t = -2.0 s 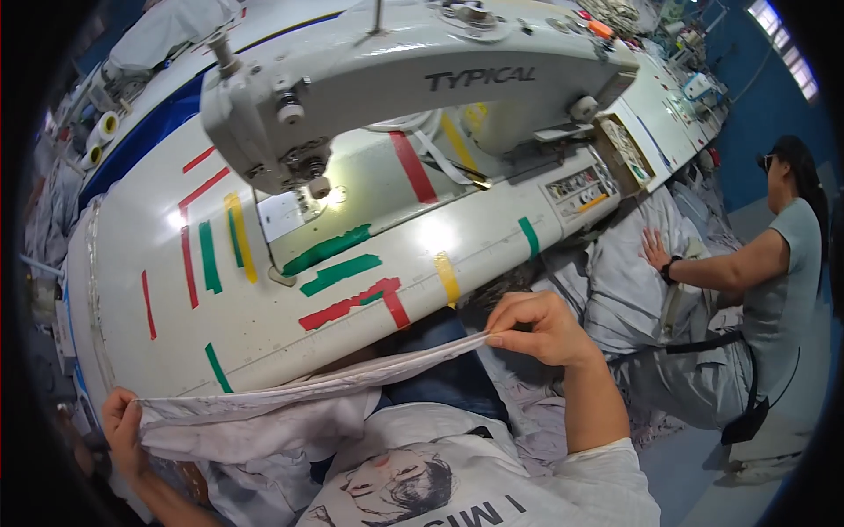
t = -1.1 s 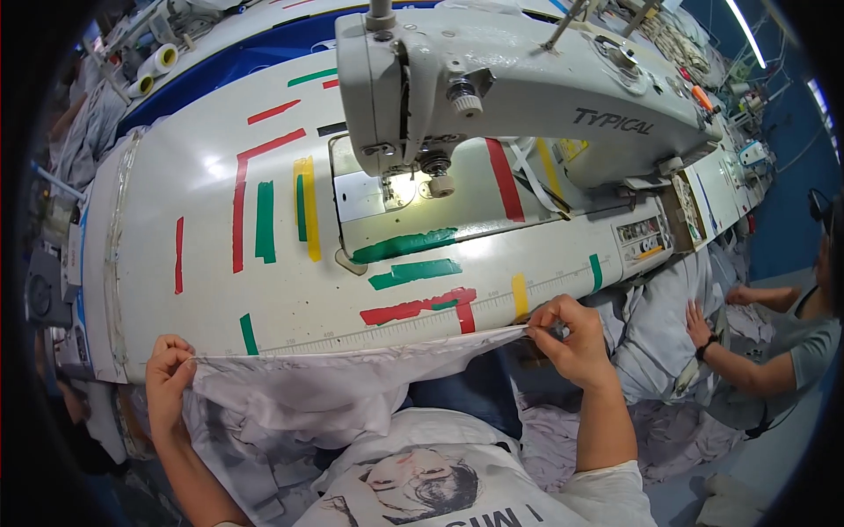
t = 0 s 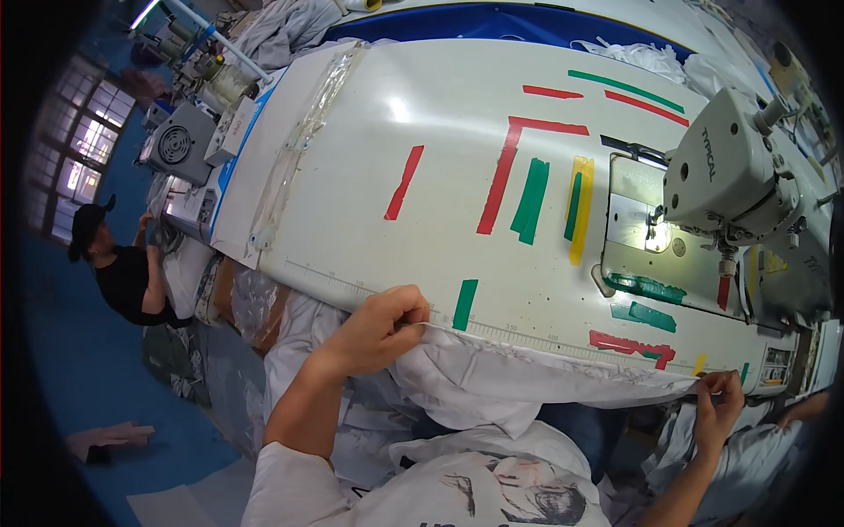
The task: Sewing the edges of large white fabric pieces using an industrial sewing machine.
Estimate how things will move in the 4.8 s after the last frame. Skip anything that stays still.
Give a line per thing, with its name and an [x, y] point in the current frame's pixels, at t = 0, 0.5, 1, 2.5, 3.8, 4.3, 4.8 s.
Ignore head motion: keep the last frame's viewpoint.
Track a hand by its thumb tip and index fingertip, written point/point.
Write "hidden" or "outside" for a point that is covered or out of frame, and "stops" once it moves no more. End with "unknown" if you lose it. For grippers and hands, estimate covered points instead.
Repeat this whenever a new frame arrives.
large white fabric piece: [494, 382] [500, 390] [499, 380] [510, 376] [527, 372] [509, 368] [526, 373]
left hand: [417, 332]/[411, 324] [444, 356]/[453, 352] [447, 339]/[446, 335] [457, 321]/[453, 322] [441, 309]/[436, 305] [460, 312]/[451, 310] [507, 324]/[504, 321]
right hand: [704, 385]/[716, 393] [704, 385]/[719, 392] [703, 385]/[719, 393] [703, 384]/[718, 392] [687, 380]/[707, 381] [698, 377]/[716, 380] [652, 391]/[694, 351]

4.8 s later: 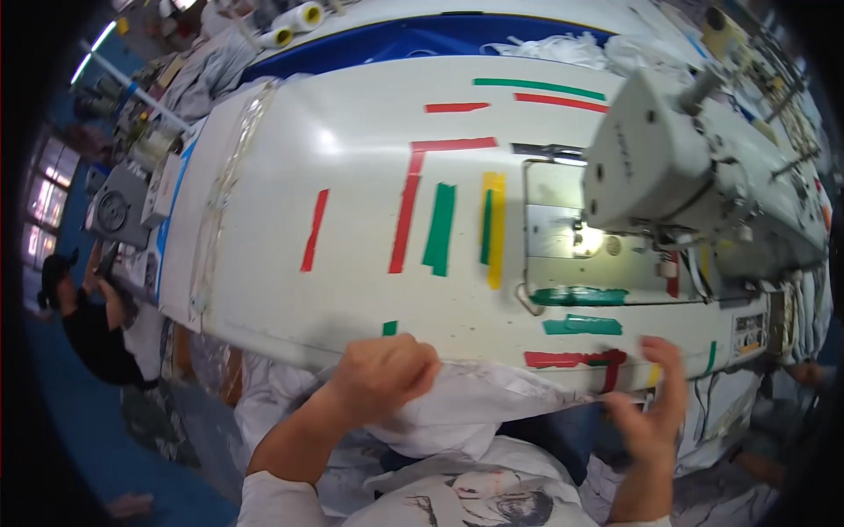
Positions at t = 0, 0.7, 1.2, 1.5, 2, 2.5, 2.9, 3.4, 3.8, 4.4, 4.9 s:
large white fabric piece: [462, 406] [552, 353] [553, 350] [547, 355] [559, 350] [557, 348] [557, 355] [559, 354] [556, 356] [554, 356] [524, 354]
left hand: [434, 360]/[428, 359] [555, 256]/[547, 247] [547, 257]/[548, 241] [551, 250]/[549, 240] [543, 294]/[551, 267] [547, 297]/[564, 269] [545, 319]/[565, 282] [548, 319]/[563, 283] [542, 320]/[556, 285] [557, 310]/[565, 277] [541, 300]/[556, 266]
right hand: [605, 399]/[645, 351] [612, 260]/[610, 249] [607, 258]/[622, 212] [600, 254]/[604, 251] [632, 248]/[633, 226] [647, 258]/[657, 224] [647, 266]/[665, 226] [646, 270]/[674, 222] [669, 268]/[673, 222] [614, 275]/[627, 233] [610, 244]/[617, 212]

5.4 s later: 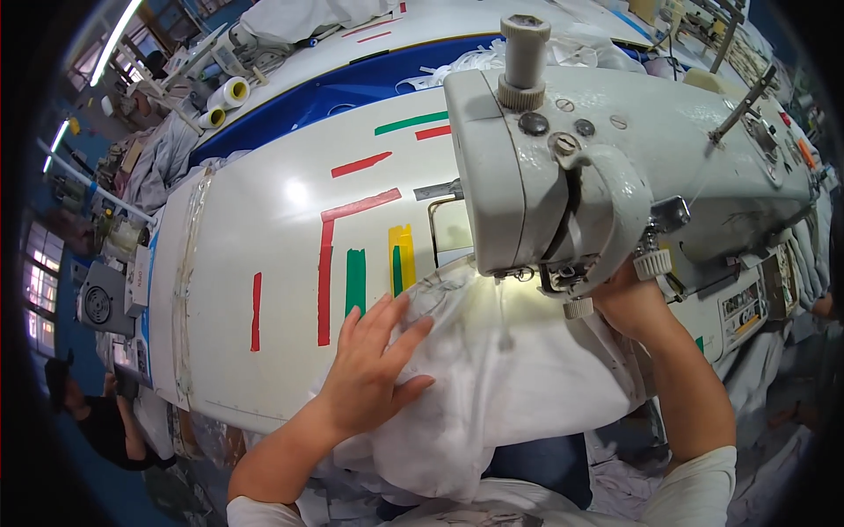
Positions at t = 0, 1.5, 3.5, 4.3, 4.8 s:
large white fabric piece: [481, 389] [346, 407] [342, 265] [352, 329] [347, 355]
left hand: [422, 381]/[426, 327] [70, 311]/[72, 292] [489, 371]/[508, 320] [400, 456]/[383, 420] [484, 492]/[497, 483]
right hand: [570, 282]/[581, 265] [610, 420]/[599, 403] [530, 496]/[524, 494] [511, 479]/[499, 471] [520, 482]/[515, 472]

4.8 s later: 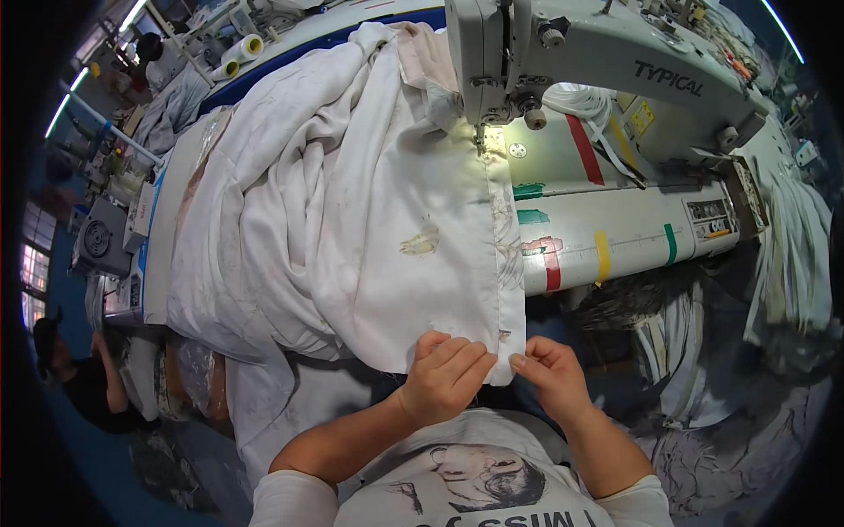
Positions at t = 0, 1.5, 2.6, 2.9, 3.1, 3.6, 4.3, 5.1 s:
large white fabric piece: [350, 217] [345, 140] [347, 110] [347, 128] [347, 126] [347, 121] [336, 122] [274, 175]
left hand: [477, 374]/[490, 357] [464, 110]/[473, 92] [449, 117]/[458, 106] [476, 252]/[486, 212] [471, 236]/[478, 196] [462, 216]/[464, 173] [235, 176]/[238, 172] [305, 256]/[310, 220]
right hand: [514, 362]/[507, 354] [527, 334]/[514, 316] [502, 240]/[495, 223] [522, 233]/[506, 213] [513, 224]/[498, 203] [508, 230]/[498, 209] [486, 238]/[477, 206] [456, 317]/[439, 272]

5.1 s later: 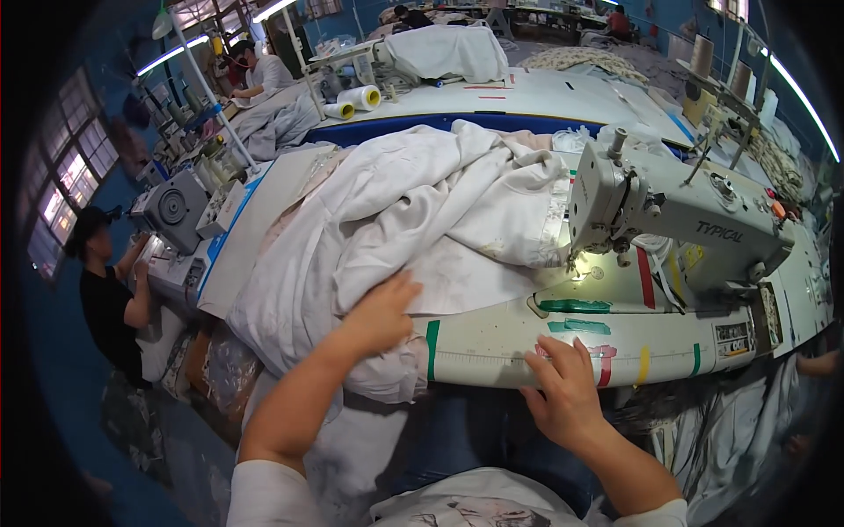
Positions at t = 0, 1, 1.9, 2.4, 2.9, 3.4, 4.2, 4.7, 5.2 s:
large white fabric piece: [396, 237] [390, 221] [460, 254] [463, 248] [475, 235] [486, 240] [510, 242] [502, 241] [502, 241]
narrow white ribbon strip: hidden hidden hidden hidden hidden hidden [664, 299] [639, 280] [653, 310]
left hand: [403, 315]/[418, 287] [299, 237]/[303, 253] [536, 303]/[536, 264] [550, 315]/[551, 272] [539, 304]/[547, 260] [537, 344]/[555, 305] [564, 362]/[585, 328] [598, 335]/[620, 304] [598, 309]/[605, 302]
right hand: [527, 393]/[528, 357] [543, 399]/[548, 378] [538, 462]/[534, 453] [536, 457]/[530, 451] [544, 443]/[537, 430] [660, 268]/[666, 258] [656, 245]/[656, 239] [626, 323]/[624, 306] [685, 321]/[684, 312]

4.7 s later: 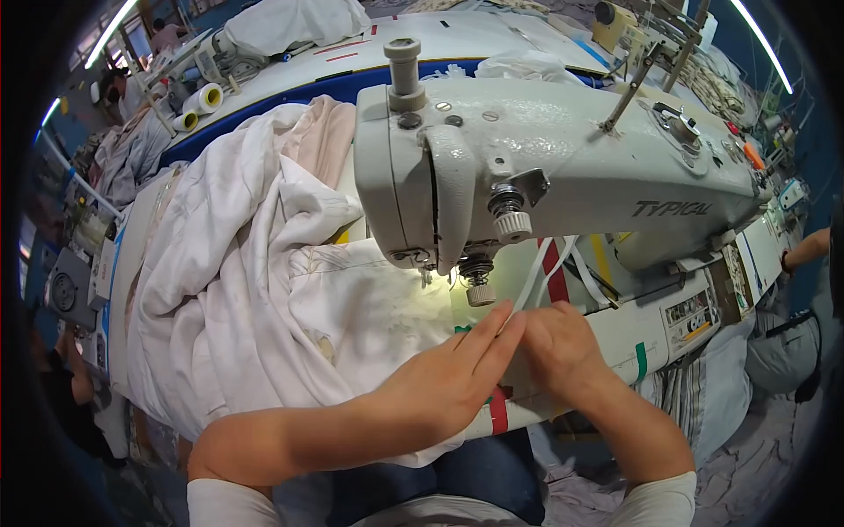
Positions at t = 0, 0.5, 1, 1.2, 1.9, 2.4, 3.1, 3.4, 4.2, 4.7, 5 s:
large white fabric piece: [270, 296] [270, 296] [270, 296] [270, 296] [270, 296] [270, 296] [251, 257] [253, 245] [272, 218] [273, 216] [261, 231]
narrow white ribbon strip: [538, 281] [569, 315] [682, 340] [802, 390] [678, 376] [602, 356] [457, 309] hidden hidden hidden hidden
left hand: [478, 377]/[507, 331] [488, 316]/[497, 306] [585, 284]/[601, 257] [589, 271]/[600, 255] [642, 328]/[648, 314] [568, 416]/[600, 382] [406, 317]/[412, 301] [405, 314]/[414, 294] [386, 325]/[392, 315] [391, 320]/[404, 303] [402, 313]/[410, 293]
right hand: [528, 340]/[519, 321] [620, 329]/[617, 320] [707, 377]/[708, 370] [783, 432]/[787, 411] [679, 418]/[680, 414] [579, 427]/[589, 422] [522, 321]/[505, 310] [520, 308]/[505, 294] [515, 334]/[504, 300] [511, 334]/[518, 290] [499, 317]/[507, 269]

